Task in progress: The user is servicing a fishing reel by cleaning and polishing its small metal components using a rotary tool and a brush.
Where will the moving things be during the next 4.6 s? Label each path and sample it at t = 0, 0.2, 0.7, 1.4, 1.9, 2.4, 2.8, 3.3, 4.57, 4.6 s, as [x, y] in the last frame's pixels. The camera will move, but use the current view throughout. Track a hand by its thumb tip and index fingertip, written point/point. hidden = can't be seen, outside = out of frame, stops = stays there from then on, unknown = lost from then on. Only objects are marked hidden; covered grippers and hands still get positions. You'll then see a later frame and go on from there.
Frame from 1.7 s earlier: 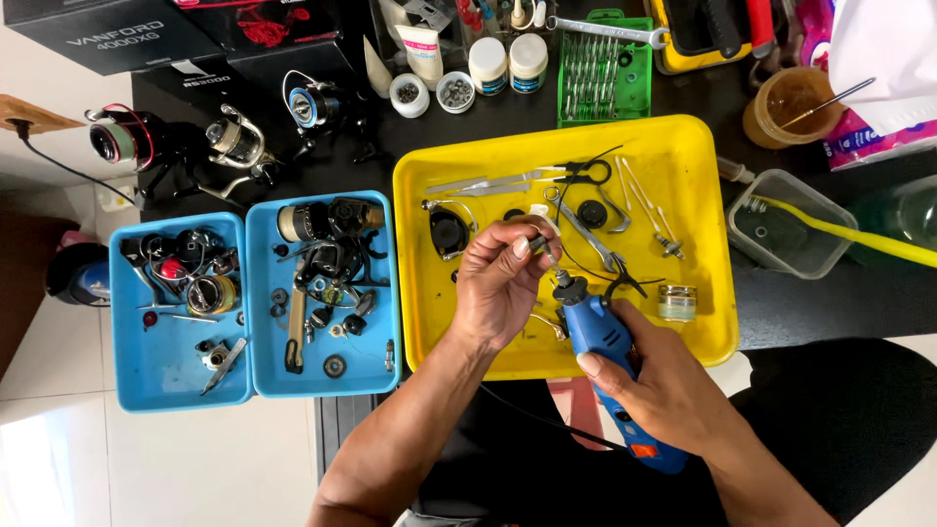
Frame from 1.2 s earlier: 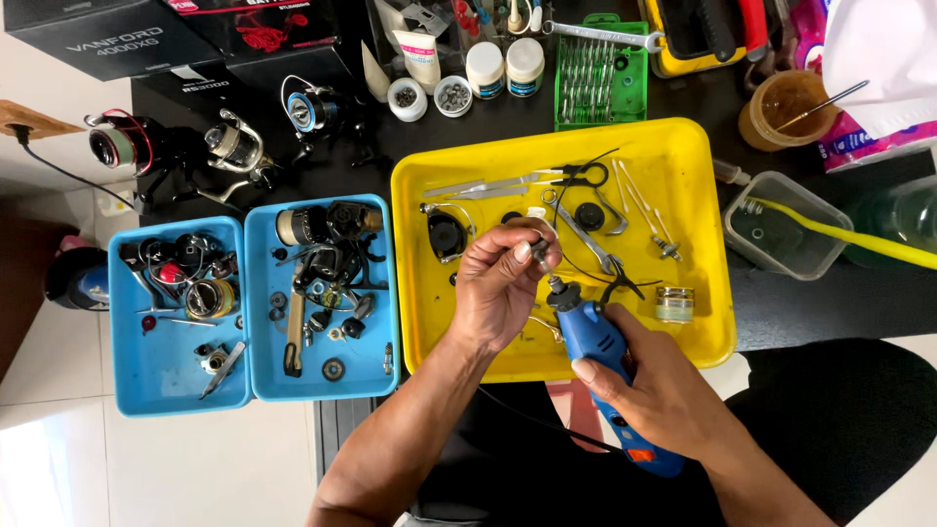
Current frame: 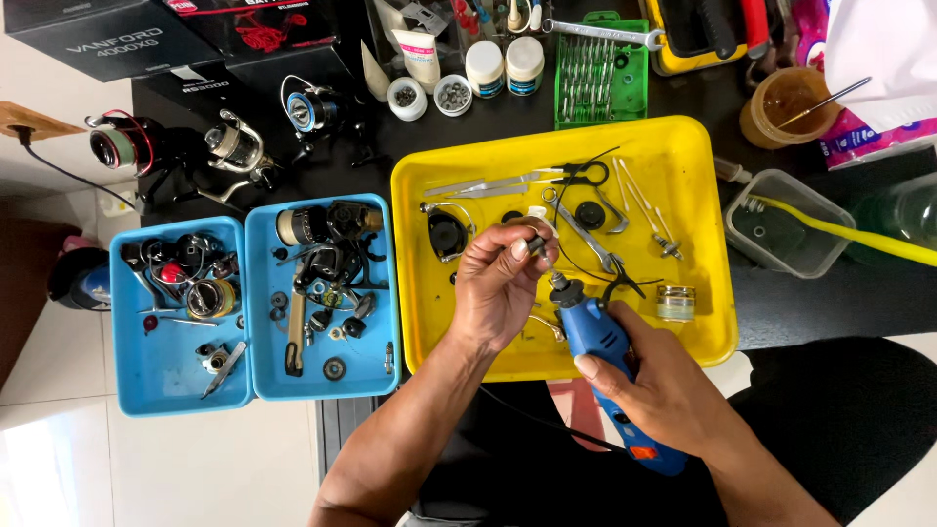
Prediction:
blue rotary tool: [612, 375] [609, 376] [615, 374] [645, 359] [636, 361] [639, 354] [711, 380] [802, 425] [792, 416] [795, 415]
small cylindrical metal reel part: [536, 244] [535, 244] [539, 246] [502, 248] [501, 268] [529, 255] [763, 182] hidden hidden hidden
left hand: [526, 250]/[526, 237] [526, 249]/[526, 236] [531, 250]/[531, 240] [491, 255]/[493, 244] [495, 273]/[492, 259] [517, 257]/[515, 236] [760, 187]/[771, 158] [774, 220]/[778, 220] [777, 221]/[795, 213] [778, 220]/[794, 213]
right hand: [580, 359]/[596, 350] [578, 360]/[588, 344] [581, 357]/[594, 342] [626, 342]/[617, 318] [621, 350]/[603, 323] [616, 327]/[618, 322] [703, 345]/[674, 329] [826, 385]/[760, 349] [813, 378]/[756, 342] [812, 377]/[757, 341]

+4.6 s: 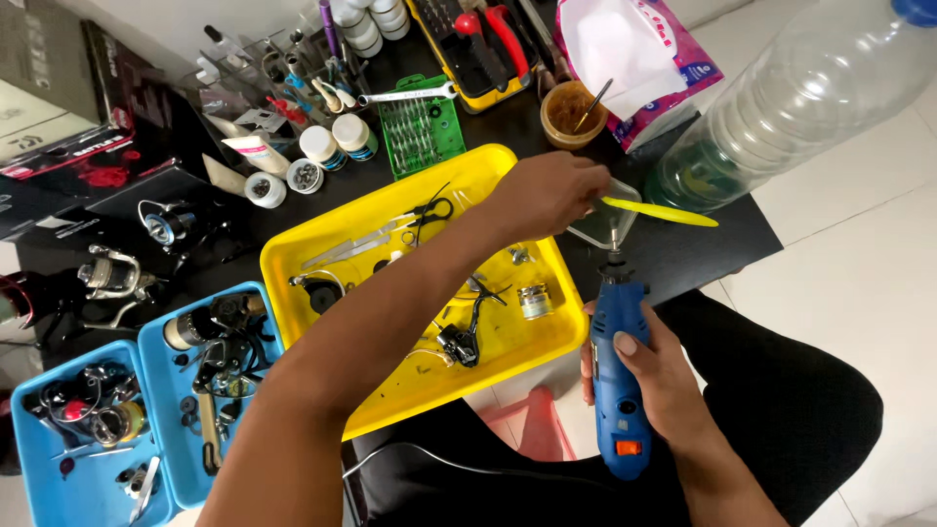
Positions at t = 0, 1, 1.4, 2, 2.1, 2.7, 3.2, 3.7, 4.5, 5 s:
blue rotary tool: [622, 370] [494, 395] [471, 393] [469, 393] [467, 395] [465, 394] [461, 396] [460, 398] [466, 392] [467, 395]
small cylindrical metal reel part: hidden [391, 285] [349, 301] [350, 315] [348, 315] [347, 314] [347, 313] stops
left hand: [585, 207]/[594, 198] [383, 294]/[370, 274] [343, 311]/[329, 292] [346, 324]/[332, 302] [344, 324]/[331, 302] [341, 319]/[332, 303] [345, 318]/[329, 303] [344, 319]/[333, 301] stops
right hand: [614, 333]/[588, 314] [468, 380]/[469, 364] [441, 385]/[457, 370] [437, 390]/[453, 366] [433, 394]/[448, 371] [430, 390]/[445, 366] [426, 395]/[442, 374] [424, 396]/[437, 371] [431, 390]/[446, 369] [434, 393]/[447, 370]

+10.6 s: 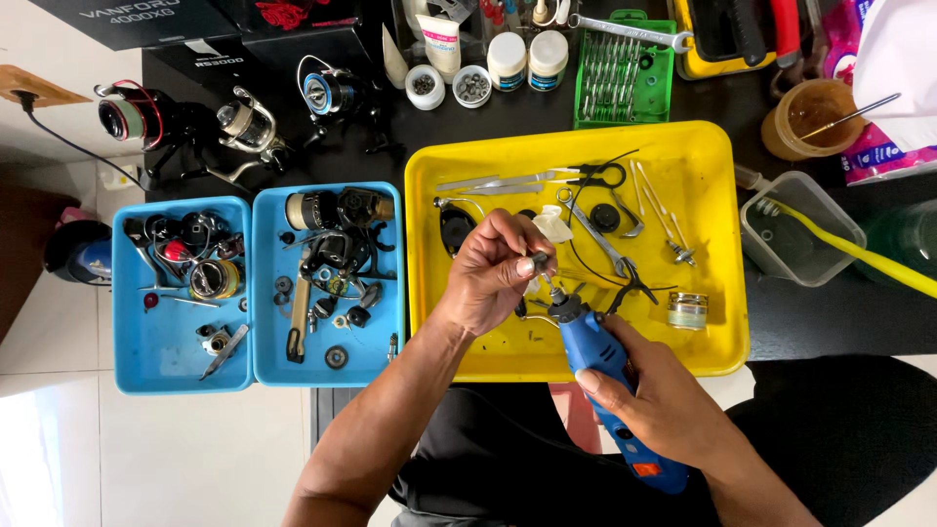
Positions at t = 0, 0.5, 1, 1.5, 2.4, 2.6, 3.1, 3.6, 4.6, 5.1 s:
blue rotary tool: [612, 386] [612, 386] [613, 384] [611, 387] [633, 382] [622, 386] [616, 385] [612, 387] [613, 385] [616, 313]
small cylindrical metal reel part: [540, 261] [536, 257] [539, 260] [539, 263] [533, 253] [537, 256] [541, 261] [539, 260] [539, 259] [506, 212]
left hand: [532, 268]/[519, 251] [530, 262]/[518, 248] [530, 265]/[518, 249] [531, 269]/[519, 252] [524, 262]/[522, 248] [527, 265]/[529, 248] [531, 267]/[528, 256] [529, 265]/[528, 256] [529, 265]/[530, 253] [497, 218]/[492, 208]
right hand: [581, 374]/[587, 355] [580, 370]/[584, 356] [583, 372]/[589, 354] [580, 376]/[588, 363] [608, 370]/[612, 357] [598, 371]/[594, 353] [588, 373]/[587, 352] [583, 375]/[590, 364] [583, 372]/[586, 357] [578, 323]/[587, 280]

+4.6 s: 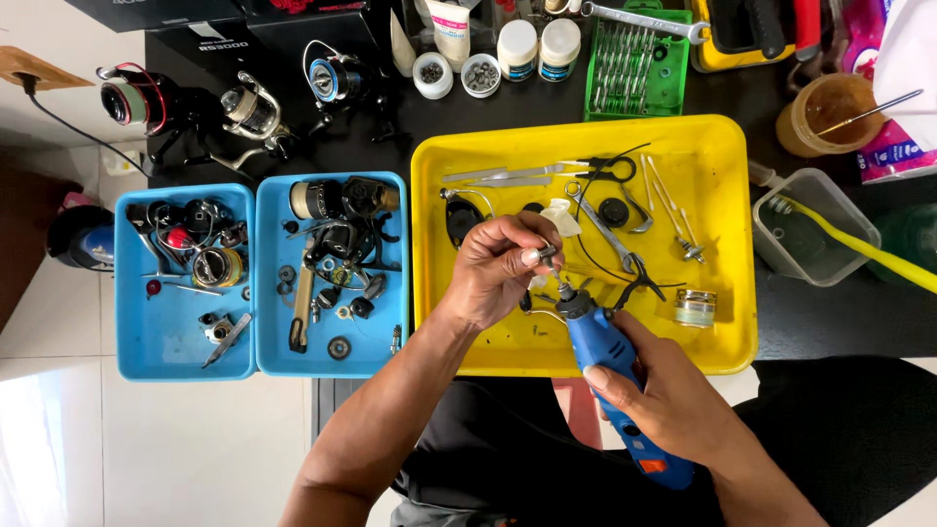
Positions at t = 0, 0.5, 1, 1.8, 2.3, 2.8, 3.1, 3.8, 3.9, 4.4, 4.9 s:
blue rotary tool: [619, 382] [625, 309] [641, 253] [629, 261] stops
small cylindrical metal reel part: [548, 253] [516, 204] [511, 185] [513, 196] [510, 195] [513, 195] stops
left hand: [537, 259]/[538, 247] [506, 210]/[502, 200] [498, 193]/[494, 184] [503, 203]/[497, 197] [500, 203]/[495, 196] [504, 203]/[498, 196] stops
right hand: [589, 368]/[592, 353] [586, 319]/[596, 275] [607, 281]/[632, 223] [599, 283]/[628, 237] [595, 290]/[622, 234] [598, 287]/[627, 237] [599, 292]/[621, 235] [596, 289]/[625, 240] [596, 285]/[628, 235] [598, 289]/[628, 237] [599, 291]/[630, 244]

